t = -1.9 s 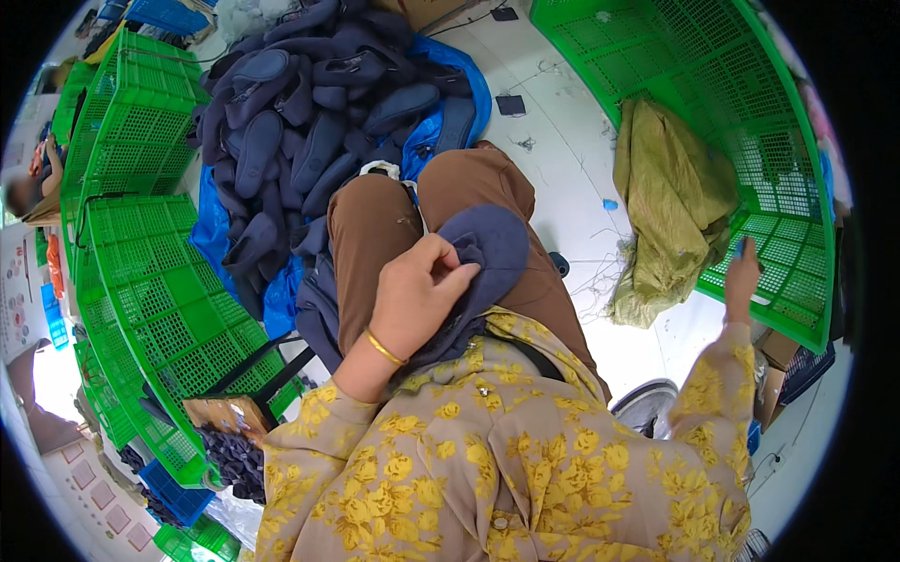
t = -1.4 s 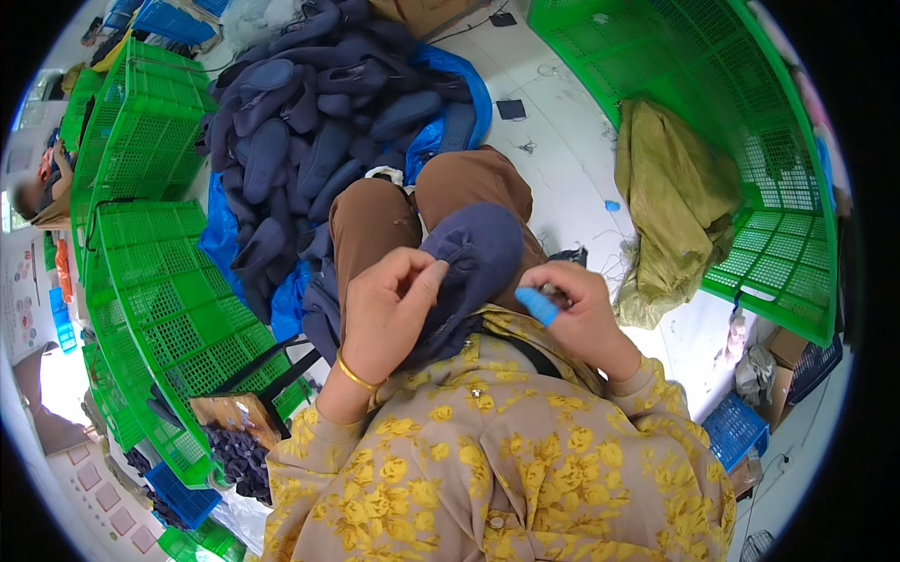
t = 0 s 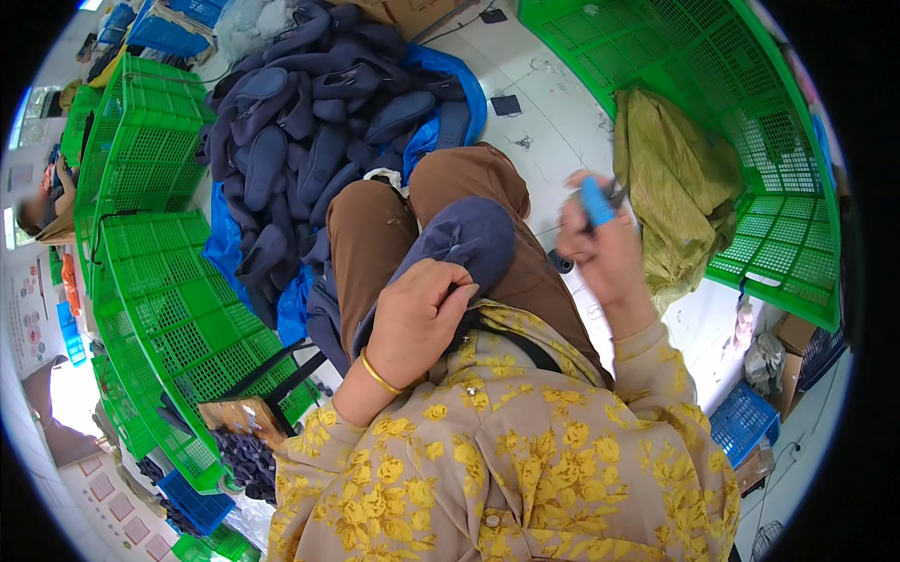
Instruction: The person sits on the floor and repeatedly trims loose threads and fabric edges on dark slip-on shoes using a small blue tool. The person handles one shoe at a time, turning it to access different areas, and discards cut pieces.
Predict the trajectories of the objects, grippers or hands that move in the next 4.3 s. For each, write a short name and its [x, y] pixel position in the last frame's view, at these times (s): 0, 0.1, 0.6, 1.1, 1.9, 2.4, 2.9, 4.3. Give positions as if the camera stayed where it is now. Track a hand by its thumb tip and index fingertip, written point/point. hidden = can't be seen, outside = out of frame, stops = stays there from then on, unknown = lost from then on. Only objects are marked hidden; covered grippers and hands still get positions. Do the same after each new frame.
navy slip-on shoe: [450, 261] [450, 260] [454, 254] [459, 253] [463, 254] [461, 255] [462, 253] [109, 386]
black thread snips: [609, 201] [655, 194] [739, 246] [792, 263] [737, 229] [484, 265] [482, 266] [565, 166]
left hand: [466, 287]/[465, 281] [466, 281]/[464, 276] [465, 275]/[462, 272] [461, 276]/[461, 272] [455, 257]/[451, 255] [453, 261]/[450, 262] [454, 261]/[451, 266] [114, 423]/[114, 419]
right hand: [591, 186]/[570, 184] [644, 178]/[631, 168] [745, 218]/[741, 214] [790, 244]/[791, 243] [723, 220]/[723, 190] [502, 286]/[501, 266] [505, 284]/[503, 271] [539, 167]/[538, 167]

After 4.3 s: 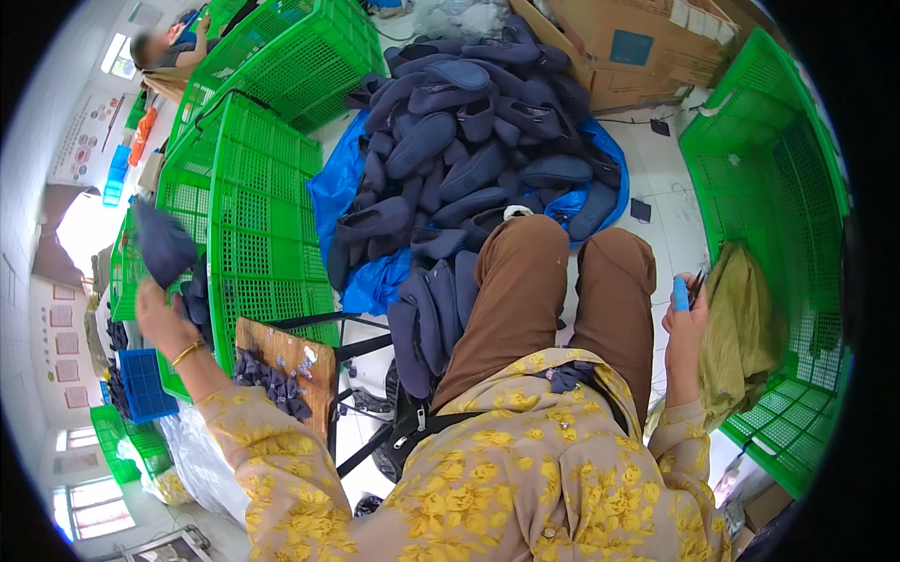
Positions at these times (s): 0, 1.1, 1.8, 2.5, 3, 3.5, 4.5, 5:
navy slip-on shoe: [437, 243] [445, 247] [473, 239] [550, 327] stops
black thread snips: [695, 289] [642, 285] [633, 277] [596, 395] [625, 408] [640, 410] [617, 419] [610, 434]
small navy fabric bow: hidden hidden hidden [570, 374] [582, 398] [588, 395] [561, 411] [550, 421]
left hand: [147, 282]/[147, 278] [434, 255]/[437, 244] [467, 263]/[467, 240] [538, 382]/[556, 377] [567, 409]/[576, 394] [563, 399]/[571, 372] [552, 415]/[563, 397] [542, 420]/[545, 415]
right hand: [679, 281]/[676, 280] [626, 274]/[630, 271] [622, 268]/[626, 264] [586, 398]/[585, 378] [590, 408]/[604, 388] [596, 411]/[606, 393] [596, 423]/[599, 406] [609, 433]/[587, 414]

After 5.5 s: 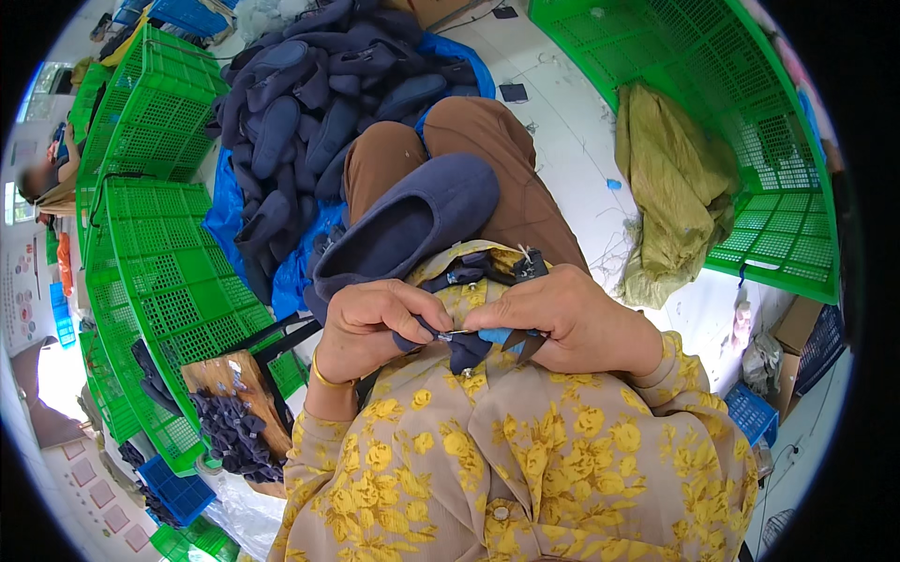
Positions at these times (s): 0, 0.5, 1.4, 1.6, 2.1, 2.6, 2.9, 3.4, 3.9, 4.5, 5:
black thread snips: [523, 343] [521, 352] [520, 348] [528, 343] [521, 337] hidden hidden hidden hidden [811, 205] [752, 222]
small navy fabric bow: [446, 340] [447, 343] [459, 347] [463, 346] [465, 340] [471, 329] [459, 300] [446, 280] [444, 290] [410, 256] [470, 251]
left hand: [427, 340]/[422, 342] [427, 344]/[425, 347] [458, 342]/[450, 334] [460, 345]/[455, 327] [461, 343]/[464, 324] [460, 335]/[460, 317] [445, 304]/[443, 293] [437, 271]/[439, 265] [436, 285]/[439, 274] [403, 261]/[407, 255] [464, 246]/[464, 251]
right hand: [525, 338]/[468, 325] [527, 343]/[465, 332] [527, 348]/[473, 337] [532, 346]/[475, 334] [520, 330]/[485, 327] [503, 332]/[479, 317] [505, 288]/[481, 266] [478, 276]/[456, 262] [469, 291]/[455, 270] [827, 176]/[824, 153] [730, 213]/[742, 190]

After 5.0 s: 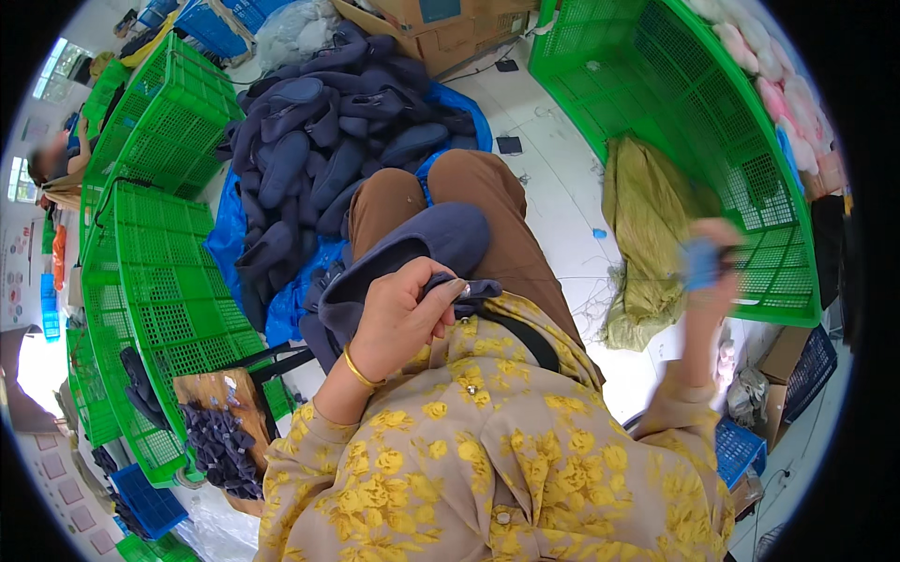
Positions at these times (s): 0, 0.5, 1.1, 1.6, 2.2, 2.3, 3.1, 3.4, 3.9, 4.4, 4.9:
navy slip-on shoe: [409, 259] [413, 250] [411, 257] [414, 254] [420, 248] [421, 247] [423, 250] [425, 247] [422, 247] [414, 253] [416, 256]
black thread snips: [720, 260] [504, 256] [482, 260] [480, 262] [473, 267] [470, 268] [482, 291] [475, 291] [474, 285] [467, 271] [577, 176]
small navy fabric bow: [463, 289] [468, 251] [450, 254] [447, 255] [443, 261] [442, 260] [436, 272] [436, 273] [436, 271] [437, 277] [440, 278]
left hand: [457, 285]/[457, 289] [413, 256]/[422, 262] [431, 263]/[438, 266] [438, 259]/[440, 266] [444, 260]/[445, 264] [445, 259]/[446, 260] [432, 276]/[438, 263] [437, 273]/[440, 260] [436, 272]/[441, 259] [445, 283]/[452, 273] [445, 281]/[454, 280]
right hand: [699, 253]/[710, 231] [480, 260]/[482, 252] [459, 260]/[461, 259] [458, 262]/[462, 258] [462, 275]/[466, 261] [460, 273]/[464, 262] [474, 296]/[457, 276] [475, 298]/[457, 276] [467, 289]/[457, 269] [459, 275]/[449, 260] [566, 167]/[558, 173]

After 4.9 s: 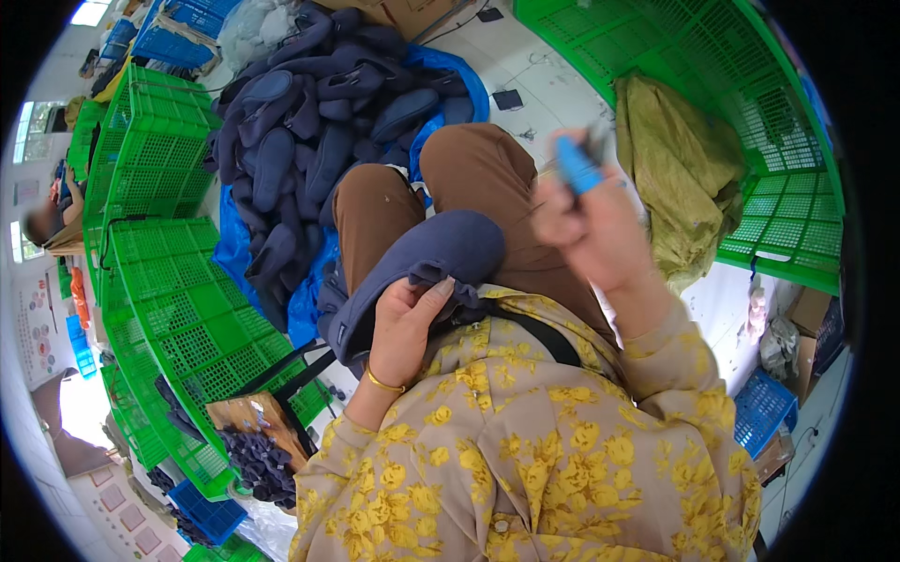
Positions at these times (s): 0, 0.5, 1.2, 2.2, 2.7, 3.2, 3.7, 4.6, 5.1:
navy slip-on shoe: [413, 264] [424, 270] [422, 267] [419, 269] [415, 268] [409, 265] [408, 266] [387, 290] [361, 234]
black thread snips: [591, 152] [553, 221] [506, 295] [498, 281] [494, 274] [502, 258] [483, 259] [429, 297] [585, 47]
small navy fabric bow: [444, 282] [458, 285] [456, 286] [464, 275] [472, 279] [476, 274] [469, 268] [439, 280] [421, 287]
left hand: [450, 286]/[460, 282] [462, 292]/[471, 283] [456, 290]/[468, 276] [467, 292]/[461, 290] [462, 284]/[463, 287] [459, 271]/[472, 275] [456, 272]/[467, 271] [453, 277]/[460, 272] [407, 296]/[387, 280]
right hand: [576, 143]/[567, 150] [814, 137]/[814, 132] [523, 296]/[479, 276] [497, 305]/[493, 292] [508, 275]/[488, 268] [513, 254]/[480, 257] [472, 265]/[475, 233] [442, 276]/[414, 270] [584, 31]/[547, 25]

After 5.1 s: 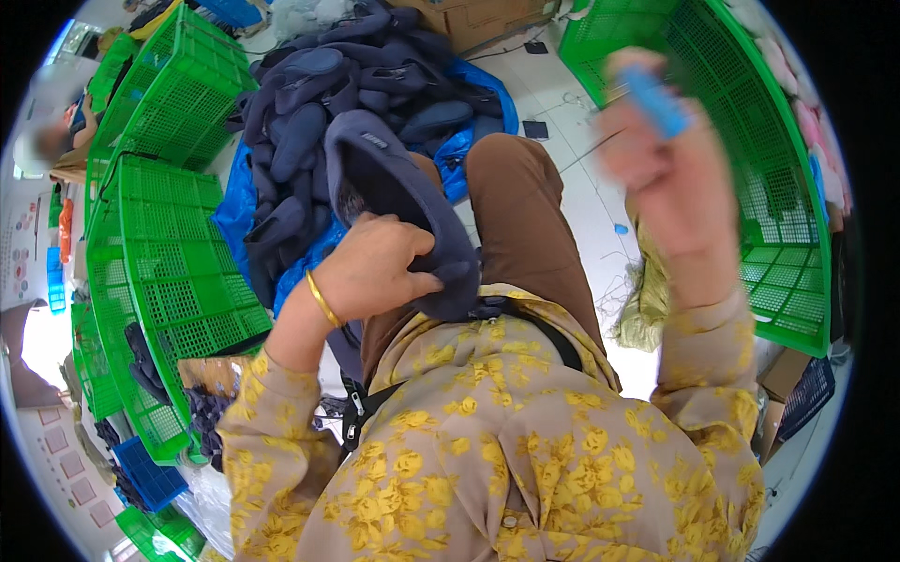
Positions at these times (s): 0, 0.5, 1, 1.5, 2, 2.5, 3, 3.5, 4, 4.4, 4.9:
navy slip-on shoe: [401, 211] [403, 233] [405, 237] [413, 235] [415, 236] [417, 236] stops
black thread snips: [650, 96] [807, 170] [449, 292] [453, 303] [452, 306] [450, 307] [444, 310] [422, 326] [469, 250] [462, 303] [456, 303]
small navy fabric bow: [447, 273] [424, 290] [405, 305] [411, 310] [410, 312] [414, 312] [418, 314] [403, 313] [418, 310] stops
left hand: [432, 278]/[415, 260] [405, 312]/[408, 301] [400, 314]/[390, 296] [404, 316]/[398, 303] [406, 318]/[401, 305] [408, 318]/[407, 305] [413, 319]/[411, 304] [410, 316]/[411, 300] [413, 316]/[403, 305] stops
right hand: [652, 84]/[627, 72] [814, 125]/[808, 124] [447, 301]/[426, 290] [464, 307]/[431, 300] [462, 305]/[423, 301] [460, 306]/[422, 301] [451, 311]/[428, 296] [439, 318]/[423, 309] [439, 273]/[438, 269] [456, 310]/[443, 304] [464, 313]/[441, 304]

